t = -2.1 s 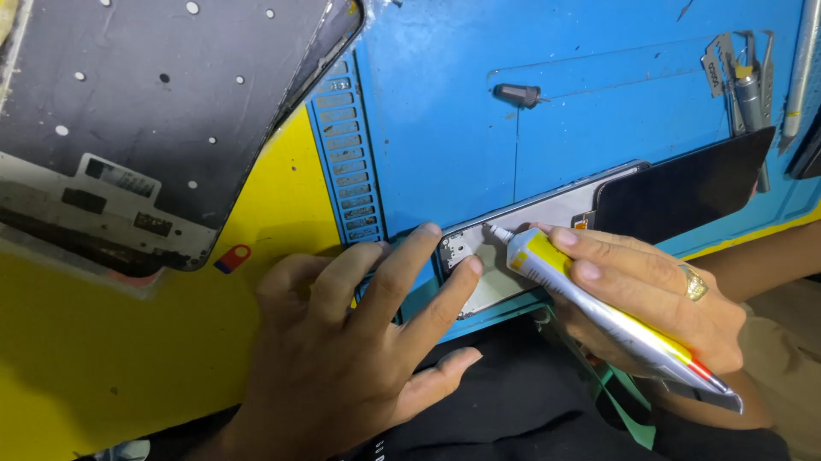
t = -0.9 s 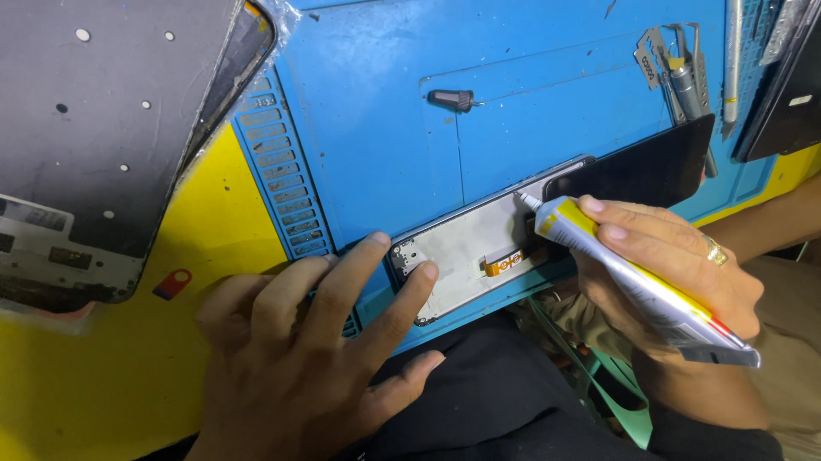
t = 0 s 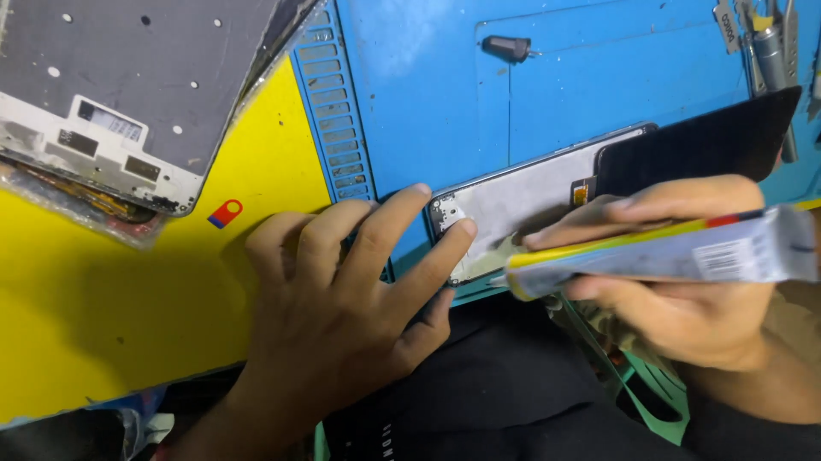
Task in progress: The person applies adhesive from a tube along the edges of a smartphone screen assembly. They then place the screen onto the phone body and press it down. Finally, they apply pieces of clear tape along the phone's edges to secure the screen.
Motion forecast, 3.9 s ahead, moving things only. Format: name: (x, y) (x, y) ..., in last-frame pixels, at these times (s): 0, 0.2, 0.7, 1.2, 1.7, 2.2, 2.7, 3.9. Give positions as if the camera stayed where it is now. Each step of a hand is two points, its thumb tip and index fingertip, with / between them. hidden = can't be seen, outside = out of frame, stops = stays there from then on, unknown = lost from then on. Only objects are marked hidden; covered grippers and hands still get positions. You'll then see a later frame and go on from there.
T-7000 adhesive tube: (654, 254) (610, 258) (598, 264) (603, 269) (611, 263) (617, 263) (632, 259) (712, 239)
left hand: (439, 278)/(464, 229) (433, 273)/(460, 235) (426, 277)/(458, 232) (432, 271)/(459, 234) (429, 272)/(456, 235) (431, 266)/(459, 232) stops
right hand: (577, 288)/(619, 209) (537, 302)/(558, 217) (532, 303)/(548, 232) (539, 297)/(527, 256) (536, 301)/(546, 228) (541, 299)/(547, 239) (563, 294)/(574, 221) (630, 268)/(663, 208)

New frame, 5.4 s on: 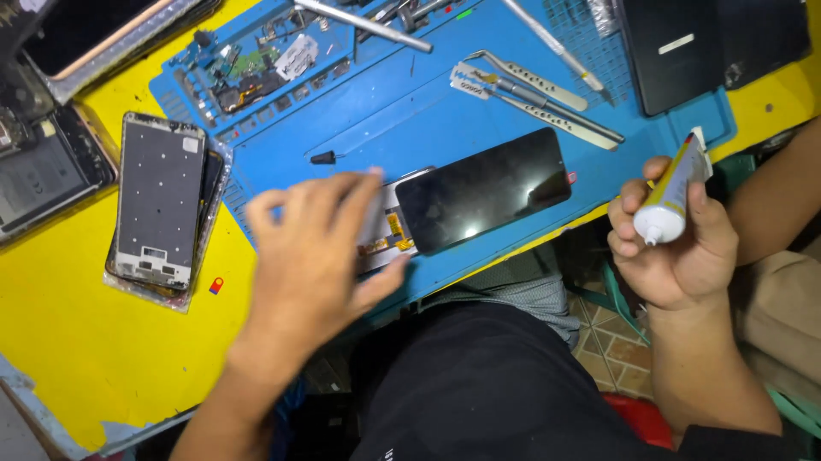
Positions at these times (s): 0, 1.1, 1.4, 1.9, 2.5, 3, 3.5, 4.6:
T-7000 adhesive tube: (672, 195) (483, 189) (457, 199) (457, 200) (467, 204) (497, 207) (516, 207) (576, 117)
black replacement screen with flex cable: (482, 191) (276, 300) (231, 322) (235, 320) (227, 320) (228, 315) (229, 320) (231, 328)
left hand: (408, 260)/(376, 174) (325, 327)/(215, 231) (303, 351)/(193, 265) (302, 351)/(202, 264) (294, 351)/(204, 261) (296, 349)/(202, 265) (265, 316)/(206, 267) (220, 307)/(215, 263)
right hand: (694, 191)/(653, 172) (440, 224)/(438, 208) (419, 238)/(422, 197) (418, 241)/(423, 200) (428, 237)/(432, 194) (459, 237)/(467, 192) (474, 230)/(484, 190) (536, 127)/(551, 100)

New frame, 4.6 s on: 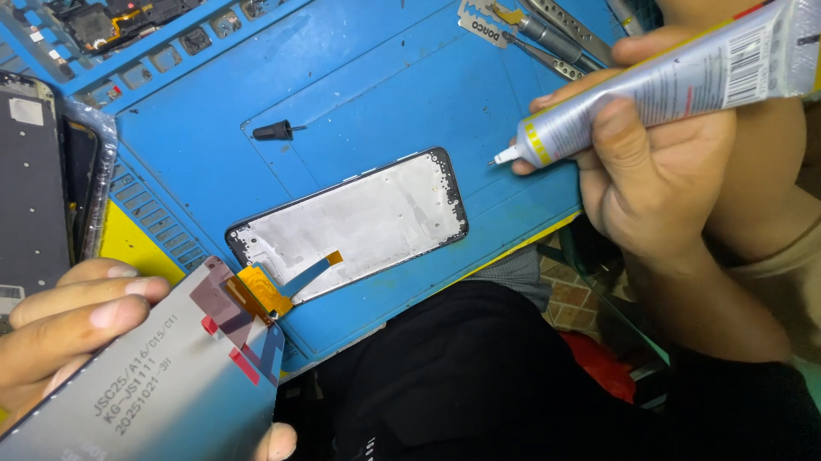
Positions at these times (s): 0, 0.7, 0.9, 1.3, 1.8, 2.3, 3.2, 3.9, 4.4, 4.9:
T-7000 adhesive tube: (661, 87) (512, 173) (496, 177) (495, 185) (523, 189) (553, 187) (564, 192) (575, 217) (588, 208) (614, 230)
black replacement screen with flex cable: (160, 384) (118, 431) (123, 430) (118, 428) (127, 421) (136, 412) (161, 392) (178, 384) stops
left hand: (138, 368)/(118, 301) outside/(86, 364) (284, 460)/(92, 360) (268, 460)/(83, 366) (273, 449)/(95, 358) (280, 446)/(96, 360) (271, 411)/(99, 359) (230, 408)/(112, 351) (132, 405)/(142, 349) (107, 410)/(121, 351)
right hand: (602, 98)/(618, 57) (436, 189)/(445, 145) (422, 191)/(423, 147) (424, 194)/(426, 156) (443, 185)/(468, 150) (472, 174)/(495, 144) (479, 174)/(507, 148) (495, 199)/(516, 176) (511, 205)/(530, 169) (541, 225)/(561, 184)

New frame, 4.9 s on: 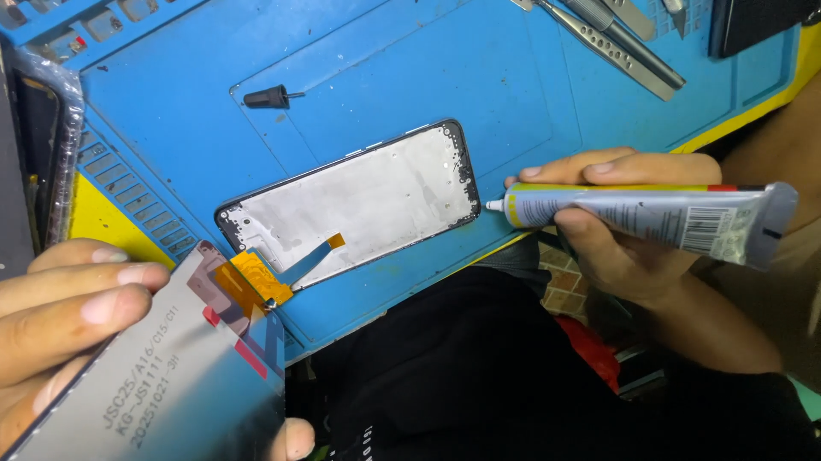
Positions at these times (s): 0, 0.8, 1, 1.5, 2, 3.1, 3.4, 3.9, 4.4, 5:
T-7000 adhesive tube: (645, 215) (631, 221) (632, 222) (627, 232) (666, 200) (221, 59) outside (144, 132) (180, 161) (178, 159)
black replacement screen with flex cable: (167, 384) (160, 381) (161, 381) (159, 379) (325, 315) (335, 224) stops
black pin cap of the tube: (267, 97) (267, 97) (267, 97) (267, 97) (267, 97) hidden hidden outside (267, 63) (256, 73)
left hand: (84, 412)/(97, 345) (94, 395)/(99, 343) (122, 408)/(86, 352) (64, 389)/(97, 316) (373, 362)/(255, 264) unknown
right hand: (562, 209)/(589, 164) (546, 212)/(577, 177) (548, 216)/(574, 179) (545, 230)/(570, 191) (605, 226)/(612, 186) (235, 49)/(180, 83) (195, 154)/(200, 135) outside (245, 59)/outside (231, 74)/(198, 2)

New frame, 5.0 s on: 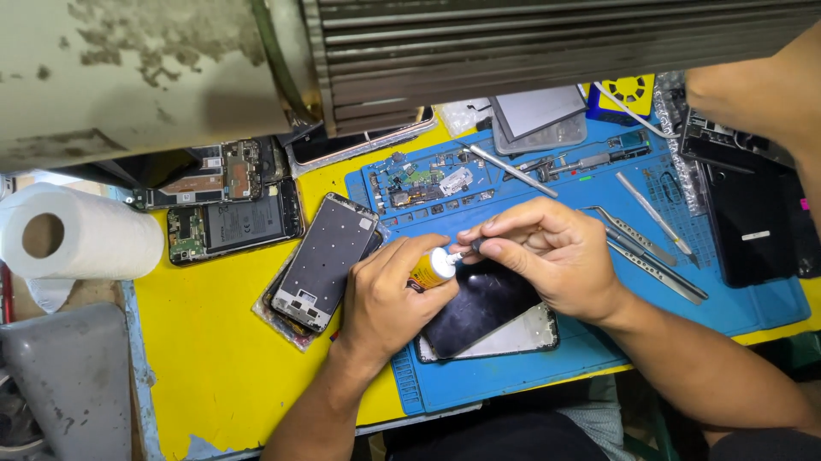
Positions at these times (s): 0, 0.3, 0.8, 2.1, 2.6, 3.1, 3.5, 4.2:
T-7000 adhesive tube: (431, 268) (434, 268) (435, 273) (466, 198) stops
black replacement screen with flex cable: (484, 305) (484, 305) (484, 305) (476, 311) (476, 316) (563, 329) (560, 331) (542, 331)
phone body with silver inner plate: (498, 333) (498, 333) (498, 333) (498, 333) (486, 333) (530, 332) (535, 333) (527, 336)
black pin cap of the tube: (477, 245) (476, 243) hidden (514, 158) stops
left hand: (460, 268)/(444, 241) (461, 269)/(444, 245) (452, 281)/(453, 249) (431, 386)/(406, 292) (435, 372)/(410, 284) (502, 401)/(457, 267) (513, 411)/(507, 284) (507, 408)/(498, 285)
right hand: (485, 244)/(485, 229) (484, 244)/(484, 229) (464, 268)/(480, 253) (509, 339)/(463, 272) (503, 350)/(460, 306) (564, 371)/(548, 319) (556, 371)/(547, 324) (548, 370)/(532, 322)

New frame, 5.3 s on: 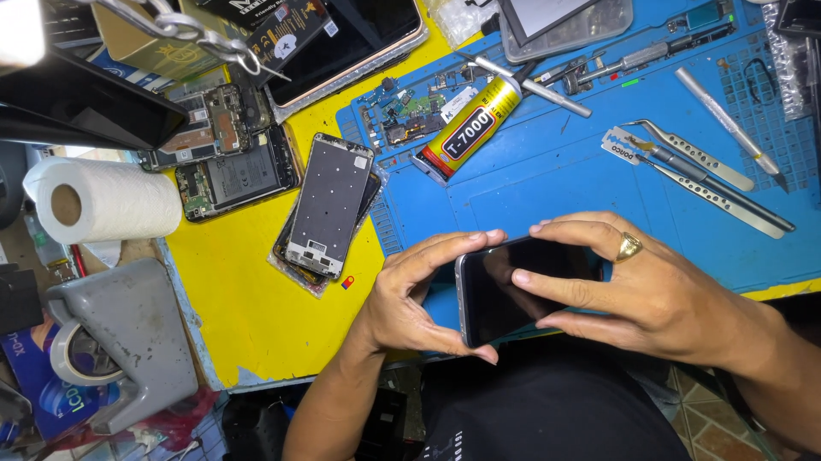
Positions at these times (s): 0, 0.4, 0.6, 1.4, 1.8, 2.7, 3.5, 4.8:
black replacement screen with flex cable: (532, 287) (533, 287) (532, 289) (516, 285) (514, 284) (512, 288) (497, 299) (527, 262)
phone body with silver inner plate: (529, 289) (529, 290) (528, 291) (513, 276) (512, 273) (510, 275) (499, 288) (528, 260)
left hand: (490, 365)/(479, 239) (491, 366)/(479, 241) (489, 366)/(479, 241) (482, 321)/(469, 262) (472, 312)/(462, 271) (465, 314)/(455, 278) (434, 323)/(423, 291) (475, 291)/(467, 261)
right hand: (548, 325)/(521, 278) (549, 325)/(520, 279) (548, 323)/(518, 281) (542, 305)/(498, 290) (539, 305)/(491, 290) (632, 228)/(607, 204) (605, 285)/(576, 250) (580, 260)/(566, 222)

